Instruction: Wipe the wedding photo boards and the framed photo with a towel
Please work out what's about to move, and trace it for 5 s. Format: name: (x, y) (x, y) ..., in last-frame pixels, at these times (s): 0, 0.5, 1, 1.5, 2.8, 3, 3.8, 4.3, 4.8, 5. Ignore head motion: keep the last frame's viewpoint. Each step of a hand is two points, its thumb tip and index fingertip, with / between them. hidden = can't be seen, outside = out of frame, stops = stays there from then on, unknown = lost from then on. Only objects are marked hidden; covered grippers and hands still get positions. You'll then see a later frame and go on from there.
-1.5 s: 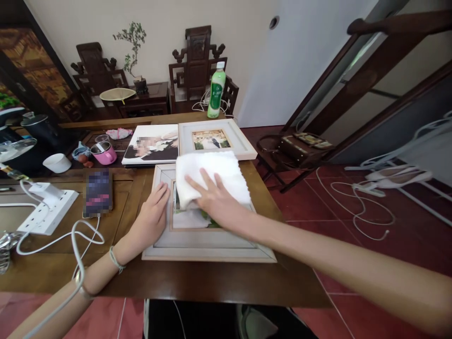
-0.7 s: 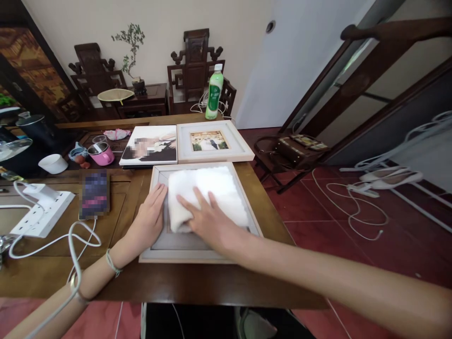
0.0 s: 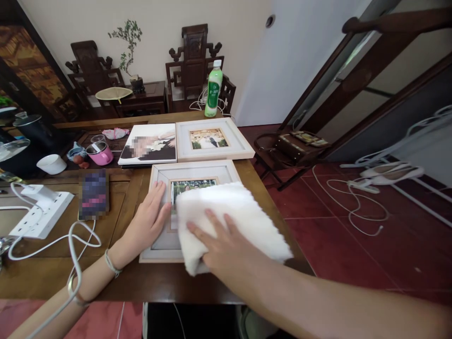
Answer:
white fluffy towel: (227, 224) (207, 169) (209, 170) (270, 212) (267, 239) (265, 239) (270, 226) (219, 243) (268, 228) (237, 169)
left hand: (168, 206)/(168, 185) (168, 207)/(174, 195) (166, 207)/(173, 192) (157, 206)/(169, 190) stops
right hand: (207, 260)/(199, 263) (205, 190)/(185, 191) (210, 190)/(194, 192) (249, 237)/(240, 244) (233, 261)/(230, 266) (240, 264)/(230, 270) (247, 259)/(235, 260) (195, 276)/(192, 277) (251, 255)/(237, 268) (244, 188)/(221, 193)

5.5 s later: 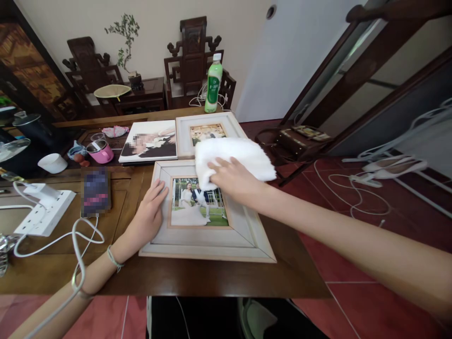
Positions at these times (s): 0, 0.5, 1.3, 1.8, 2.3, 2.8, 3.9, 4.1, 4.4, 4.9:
white fluffy towel: (232, 162) (275, 193) (253, 168) (251, 189) (254, 177) (262, 219) (233, 168) (219, 168) (231, 208) (225, 186)
right hand: (222, 177)/(215, 183) (255, 219)/(246, 227) (250, 185)/(234, 192) (286, 201)/(255, 207) (256, 197)/(235, 203) (245, 246)/(232, 251) (241, 193)/(213, 196) (224, 189)/(206, 194) (221, 243)/(208, 245) (221, 210)/(203, 212)

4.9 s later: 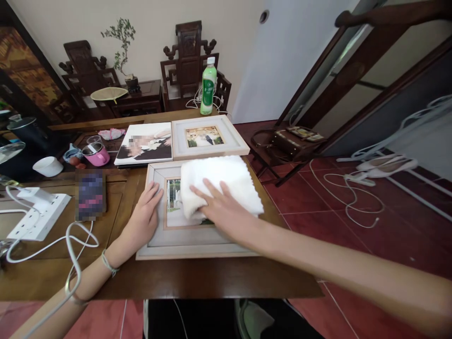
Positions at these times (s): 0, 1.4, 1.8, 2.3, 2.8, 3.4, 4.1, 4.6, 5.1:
white fluffy towel: (219, 187) (208, 170) (215, 238) (198, 165) (202, 226) (185, 185) (205, 156) (190, 179) (181, 161)
left hand: (154, 206)/(166, 190) (154, 206)/(167, 189) (154, 205)/(166, 189) (154, 206)/(167, 189) (156, 205)/(167, 189) (161, 202)/(159, 177) (163, 205)/(167, 189) (156, 205)/(160, 183) (162, 204)/(159, 177)
right hand: (215, 212)/(197, 214) (204, 192)/(190, 194) (201, 280)/(186, 286) (194, 189)/(181, 189) (192, 264)/(178, 268) (170, 211)/(161, 207) (197, 179)/(183, 177) (182, 201)/(174, 204) (167, 181)/(162, 181)

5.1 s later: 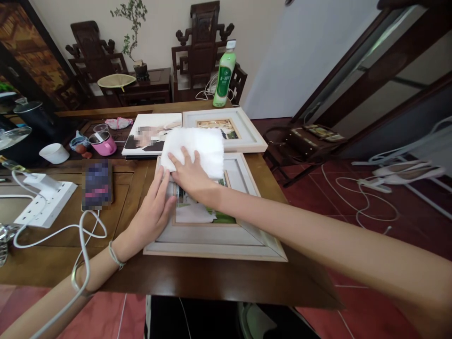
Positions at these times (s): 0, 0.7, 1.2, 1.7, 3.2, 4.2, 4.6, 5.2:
white fluffy towel: (194, 153) (212, 215) (212, 227) (223, 235) (247, 150) (271, 188) (262, 170) (260, 160)
left hand: (174, 199)/(171, 170) (175, 199)/(175, 175) (168, 191)/(172, 179) (173, 198)/(177, 187) (165, 200)/(178, 183) stops
right hand: (178, 175)/(172, 174) (193, 253)/(188, 255) (181, 262)/(179, 258) (183, 267)/(188, 262) (277, 170)/(243, 175) (259, 209)/(241, 212) (253, 191)/(235, 191) (257, 178)/(234, 171)

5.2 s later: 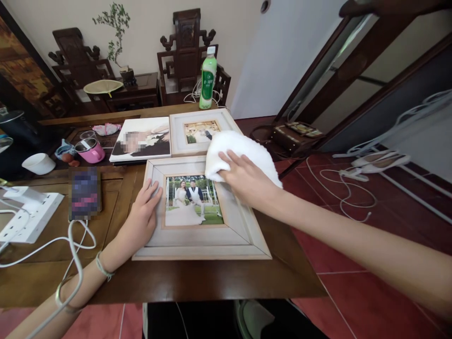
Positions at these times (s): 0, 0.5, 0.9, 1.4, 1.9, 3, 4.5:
white fluffy towel: (242, 160) (262, 210) (249, 192) (241, 172) (269, 231) (263, 222) (231, 225)
right hand: (240, 178)/(219, 172) (230, 236)/(225, 236) (235, 214)/(222, 212) (230, 193)/(218, 193) (230, 254)/(229, 260) (231, 249)/(230, 251) (200, 261)/(202, 261)

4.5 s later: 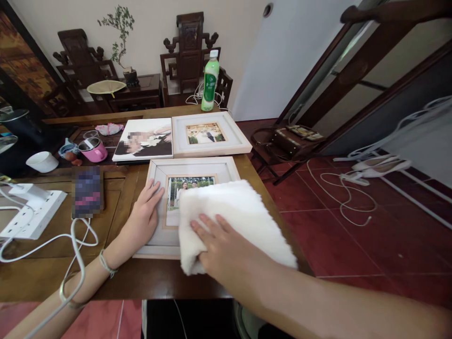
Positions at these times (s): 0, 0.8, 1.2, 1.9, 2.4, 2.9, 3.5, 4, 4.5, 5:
white fluffy towel: (232, 225) (205, 206) (183, 168) (199, 209) (174, 168) (203, 164) (236, 170) (239, 188) (250, 204) (232, 170)
left hand: (153, 206)/(167, 189) (157, 203)/(165, 186) (159, 199)/(156, 176) (163, 202)/(163, 183) (167, 208)/(170, 196) (155, 210)/(170, 191) (155, 210)/(168, 192) (154, 210)/(169, 191) (154, 208)/(167, 188) (152, 211)/(169, 192)
right hand: (200, 259)/(202, 259) (188, 234)/(185, 234) (165, 189)/(161, 186) (178, 241)/(178, 239) (177, 183)/(162, 186) (199, 182)/(186, 187) (234, 189)/(220, 191) (261, 205)/(235, 212) (226, 228)/(224, 228) (224, 191)/(211, 189)

